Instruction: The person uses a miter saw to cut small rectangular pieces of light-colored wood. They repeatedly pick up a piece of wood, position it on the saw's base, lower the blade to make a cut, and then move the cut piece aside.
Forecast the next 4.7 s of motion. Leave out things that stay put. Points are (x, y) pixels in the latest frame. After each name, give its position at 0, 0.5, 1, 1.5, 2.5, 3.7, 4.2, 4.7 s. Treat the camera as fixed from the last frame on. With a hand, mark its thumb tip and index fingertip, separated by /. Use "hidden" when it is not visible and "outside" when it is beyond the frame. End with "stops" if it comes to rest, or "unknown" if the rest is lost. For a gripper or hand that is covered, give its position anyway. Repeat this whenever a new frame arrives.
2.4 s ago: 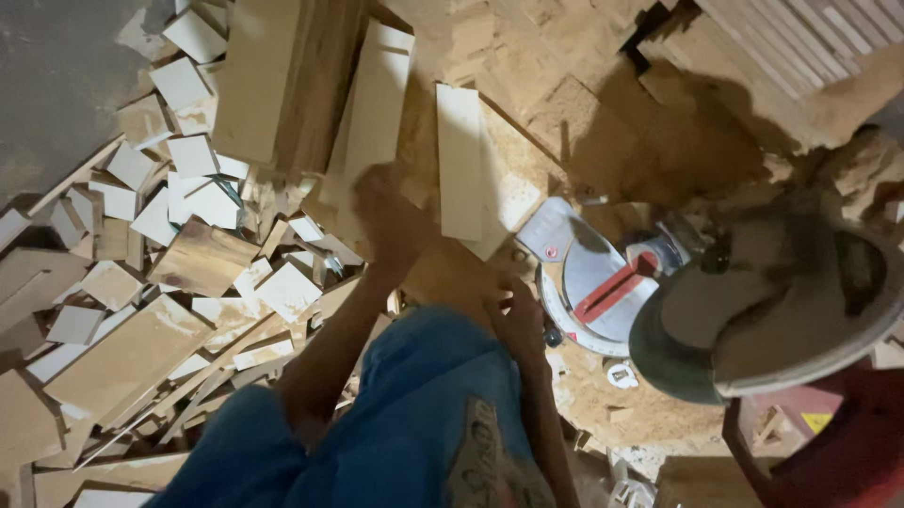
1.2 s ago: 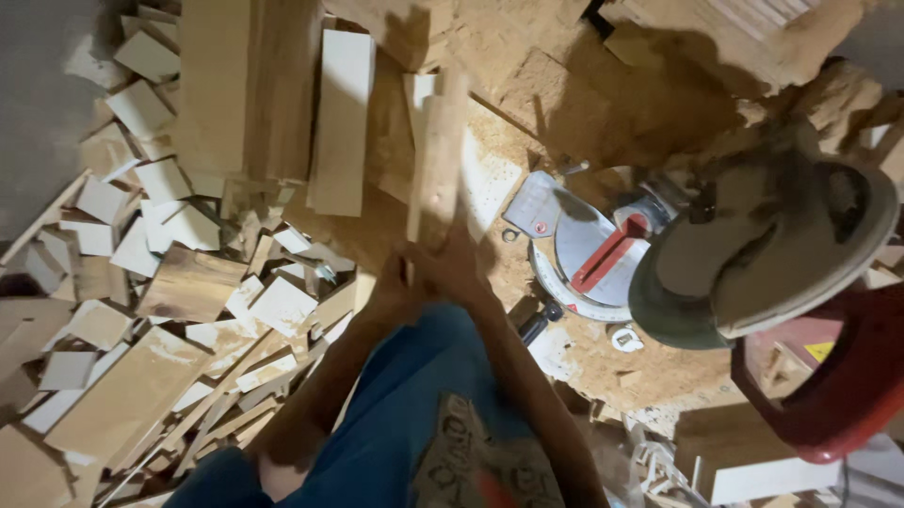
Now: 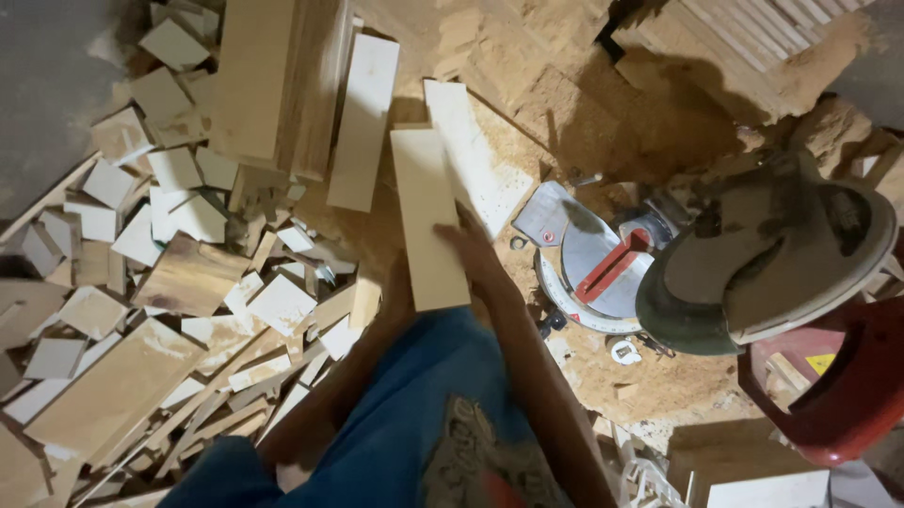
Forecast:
white rectangular wooden board: (428, 219) (486, 222) (581, 236) (584, 234) (594, 229) (586, 243) (560, 222) (559, 216)
left hand: (407, 243)/(416, 241) (459, 183)/(460, 168) (563, 225)/(546, 244) (544, 217)/(513, 203) (554, 214)/(536, 195) (491, 195)/(464, 183) (488, 213)/(482, 200) (493, 196)/(484, 194)
right hand: (426, 221)/(450, 193) (511, 292)/(515, 258) (636, 278)/(612, 291) (622, 316)/(620, 292) (648, 275)/(645, 286) (623, 319)/(613, 289) (609, 290)/(628, 285) (608, 288)/(619, 282)

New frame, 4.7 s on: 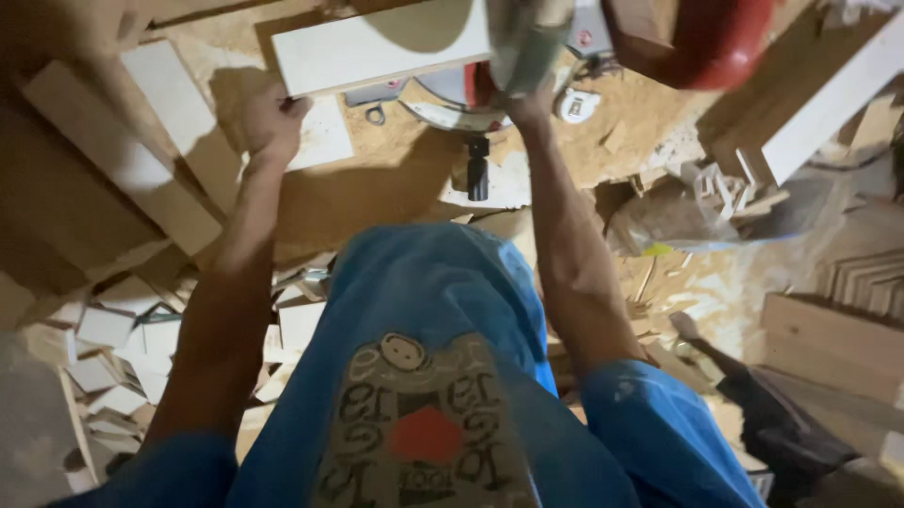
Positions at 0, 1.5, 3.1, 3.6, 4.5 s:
miter saw head with red handle: (621, 31) (621, 31) (621, 31) (621, 31) outside
left hand: (306, 97)/(298, 104) (285, 86)/(269, 93) (302, 71)/(292, 79) (315, 77)/(275, 67) (312, 103)/(279, 71)
right hand: (504, 62)/(513, 42) (491, 46)/(489, 73) (482, 46)/(488, 53) (495, 87)/(516, 104) outside

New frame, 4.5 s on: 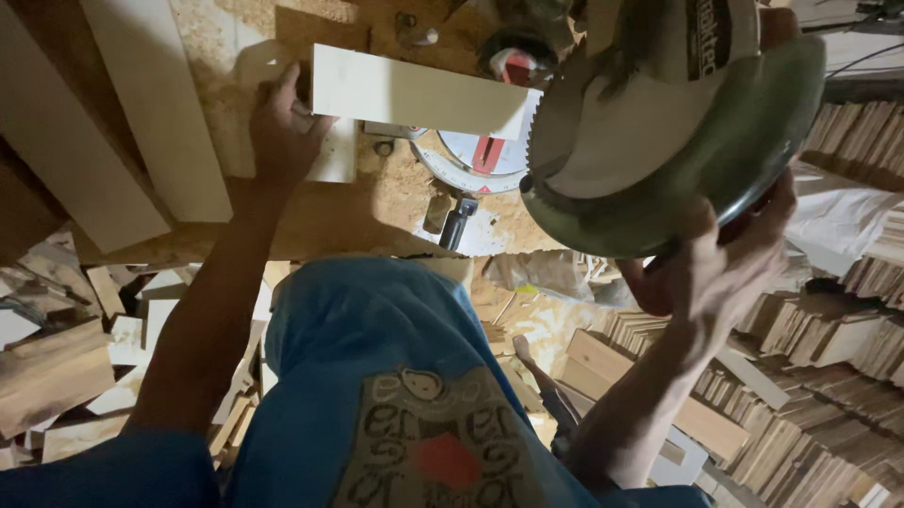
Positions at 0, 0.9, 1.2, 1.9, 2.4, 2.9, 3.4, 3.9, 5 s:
miter saw head with red handle: (678, 134) (650, 139) (643, 147) (667, 138) (646, 145) (628, 149) (614, 158) (602, 151) (675, 137)
left hand: (327, 115)/(296, 65) (335, 115)/(306, 73) (351, 121)/(322, 67) (406, 113)/(422, 113) (406, 112)/(422, 113) (402, 112)/(423, 116) (405, 108)/(422, 114) (408, 109)/(420, 106) (413, 277)/(393, 264)
right hand: (693, 211)/(769, 158) (648, 222)/(750, 179) (637, 228)/(731, 190) (674, 226)/(741, 185) (639, 238)/(714, 195) (655, 245)/(692, 203) (571, 233)/(659, 231) (604, 234)/(631, 220) (516, 183)/(529, 169)

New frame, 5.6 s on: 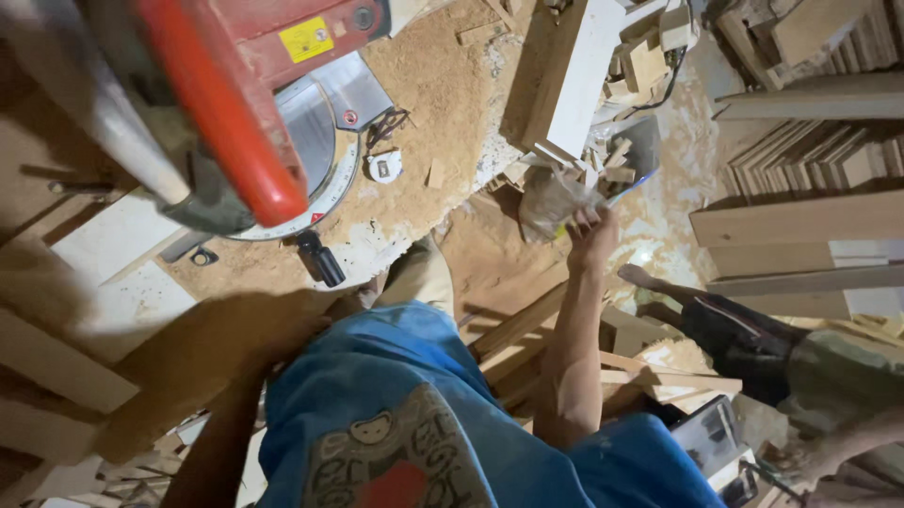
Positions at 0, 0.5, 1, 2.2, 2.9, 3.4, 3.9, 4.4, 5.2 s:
white rectangular wooden board: (124, 233) (158, 199) (164, 216) (120, 231) (163, 197) (150, 206) (150, 206) hidden hidden
white rectangular wooden board: (59, 360) (59, 360) (59, 360) (59, 360) (59, 360) (0, 319) (77, 330) (87, 251) (63, 260)
left hand: (288, 365)/(281, 343) (120, 248)/(111, 261) (134, 235)/(126, 248) (77, 264)/(123, 262) (135, 215)/(159, 241) (66, 316)/outside (18, 336)/(115, 309) (58, 286)/(51, 288) (42, 300)/(48, 294)
right hand: (603, 202)/(597, 206) (291, 209)/(303, 201) (240, 165)/(269, 153) (190, 204)/(192, 220) (194, 178)/(244, 182) (178, 296)/(181, 283) (126, 339)/(54, 285) (169, 243)/(90, 197) (137, 253)/(60, 218)

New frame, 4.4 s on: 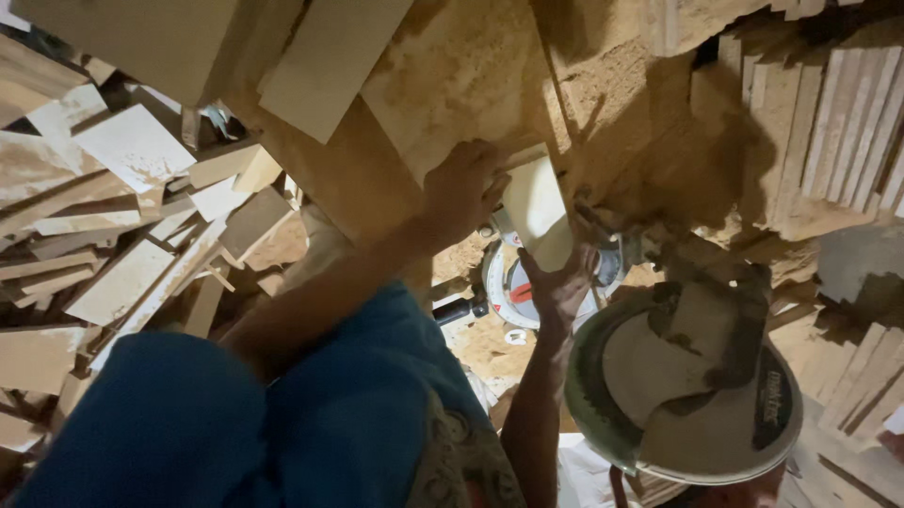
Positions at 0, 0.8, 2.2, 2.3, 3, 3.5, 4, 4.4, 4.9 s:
white rectangular wooden board: (537, 212) (538, 199) (540, 228) (539, 225) (577, 262) (568, 254) (565, 253) (586, 277) (573, 265)
miter saw head with red handle: (689, 388) (689, 388) (689, 388) (689, 388) (701, 438) (651, 407) (648, 410) (650, 408) (712, 464)
left hand: (511, 178)/(505, 156) (503, 165)/(504, 163) (519, 188)/(505, 138) (523, 185)/(507, 138) (542, 217)/(541, 183) (534, 210)/(530, 170) (531, 206)/(527, 166) (542, 228)/(588, 205) (522, 236)/(548, 241)
right hand: (516, 247)/(582, 232) (521, 239)/(573, 205) (507, 321)/(536, 331) (519, 340)/(541, 356) (735, 503)/outside (651, 474)/(679, 484) (636, 464)/(668, 482) (623, 457)/(665, 484) outside

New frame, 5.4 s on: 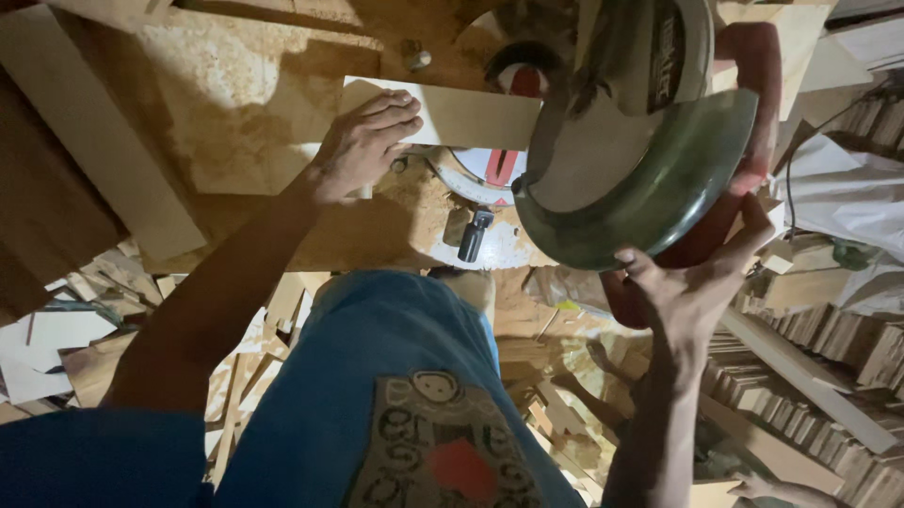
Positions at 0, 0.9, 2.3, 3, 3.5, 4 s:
white rectangular wooden board: (442, 116) (441, 114) (397, 92) (418, 160) (422, 165) (514, 264)
miter saw head with red handle: (647, 148) (600, 164) (716, 181) stops
left hand: (409, 149)/(422, 124) (400, 130)/(421, 123) (247, 126)/(294, 89) (381, 148)/(358, 143) (409, 164)/(407, 170) (466, 246)/(467, 239)
right hand: (623, 251)/(746, 190) (615, 280)/(655, 229) (551, 172)/(551, 163) (517, 206)/(519, 195) (663, 324)/(651, 319) (574, 300)/(575, 285)

